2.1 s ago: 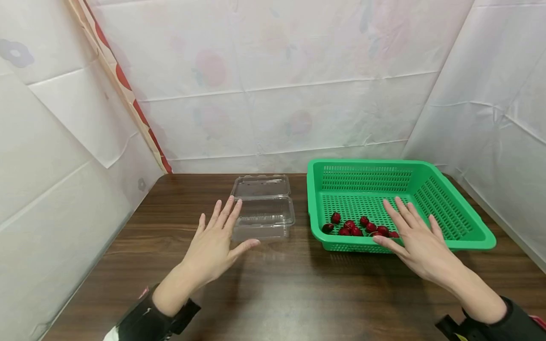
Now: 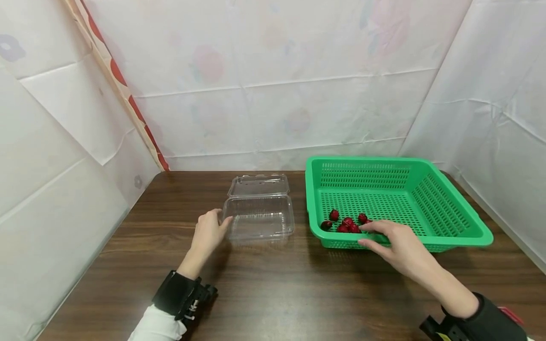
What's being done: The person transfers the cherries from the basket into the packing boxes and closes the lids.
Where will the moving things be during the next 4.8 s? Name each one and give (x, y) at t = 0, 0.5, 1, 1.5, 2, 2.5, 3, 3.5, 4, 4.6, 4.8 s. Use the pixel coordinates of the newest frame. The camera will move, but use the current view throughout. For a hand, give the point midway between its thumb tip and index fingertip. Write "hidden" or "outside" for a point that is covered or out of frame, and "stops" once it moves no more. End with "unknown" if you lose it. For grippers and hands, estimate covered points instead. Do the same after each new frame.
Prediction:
clear plastic clamshell box: (258, 207) (260, 210) (265, 213) (269, 215) stops
left hand: (218, 215) (218, 220) (224, 223) (227, 225) (228, 233) stops
right hand: (354, 238) (354, 240) (353, 242) (353, 244) (354, 237) (346, 222) (338, 219) (336, 219) (336, 224) (337, 221) (337, 219)

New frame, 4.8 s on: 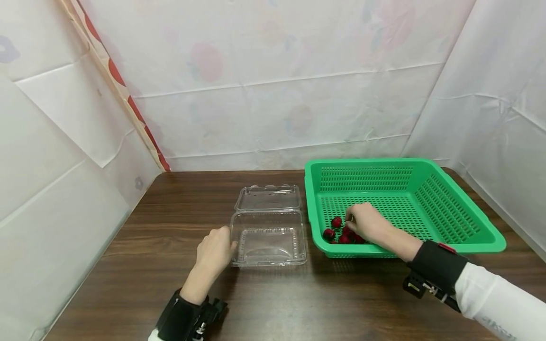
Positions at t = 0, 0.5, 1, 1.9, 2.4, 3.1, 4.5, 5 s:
pair of red cherries: (342, 226) (340, 225) (342, 220) (333, 216) (317, 216) (283, 221) (251, 246) (250, 250)
right hand: (340, 224) (343, 220) (349, 217) (343, 215) (327, 216) (291, 221) (254, 245) (252, 249)

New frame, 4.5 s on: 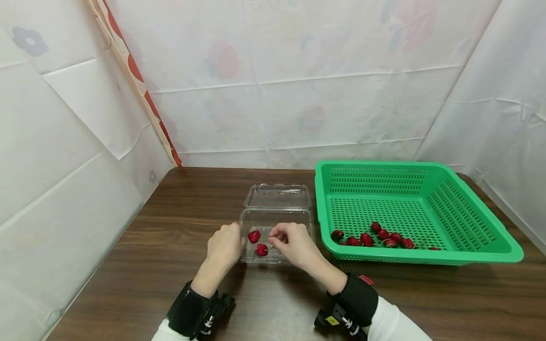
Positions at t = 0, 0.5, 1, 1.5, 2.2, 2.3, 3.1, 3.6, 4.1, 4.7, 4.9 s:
right hand: (262, 242) (260, 246) (261, 250) (261, 251) (261, 247) (260, 248) (280, 248) (301, 247) (327, 239) (359, 231) (368, 227)

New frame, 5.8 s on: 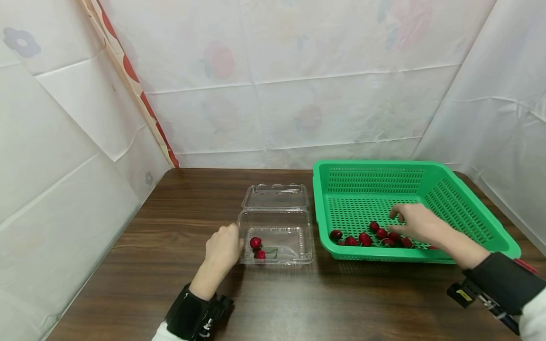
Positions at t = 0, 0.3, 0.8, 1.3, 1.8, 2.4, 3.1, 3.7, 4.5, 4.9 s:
pair of red cherries: (388, 235) (388, 235) (388, 235) (386, 234) (385, 233) (375, 224) (374, 219) (370, 217) (347, 219) (327, 225)
right hand: (382, 227) (382, 230) (381, 233) (380, 236) (382, 239) (380, 232) (379, 221) (373, 218) (344, 225) (325, 232)

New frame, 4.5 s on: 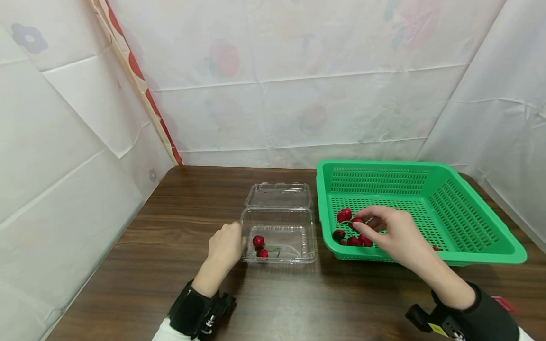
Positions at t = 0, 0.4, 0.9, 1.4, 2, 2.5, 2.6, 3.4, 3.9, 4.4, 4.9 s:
pair of red cherries: (351, 219) (331, 225) (307, 232) (288, 245) (280, 246) (280, 241) (280, 239) (283, 234) (284, 231) stops
right hand: (348, 225) (328, 231) (303, 238) (284, 250) (276, 251) (275, 245) (276, 244) (279, 240) (279, 236) (278, 236) (273, 237)

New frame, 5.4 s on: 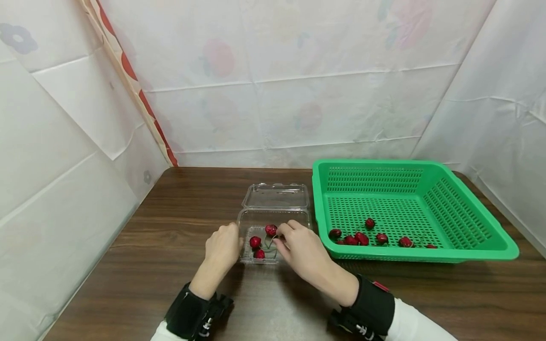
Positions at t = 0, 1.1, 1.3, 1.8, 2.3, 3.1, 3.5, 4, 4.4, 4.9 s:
right hand: (269, 241) (310, 228) (318, 226) (334, 223) (334, 224) (328, 229) (327, 232) (327, 236) (327, 240) (328, 241)

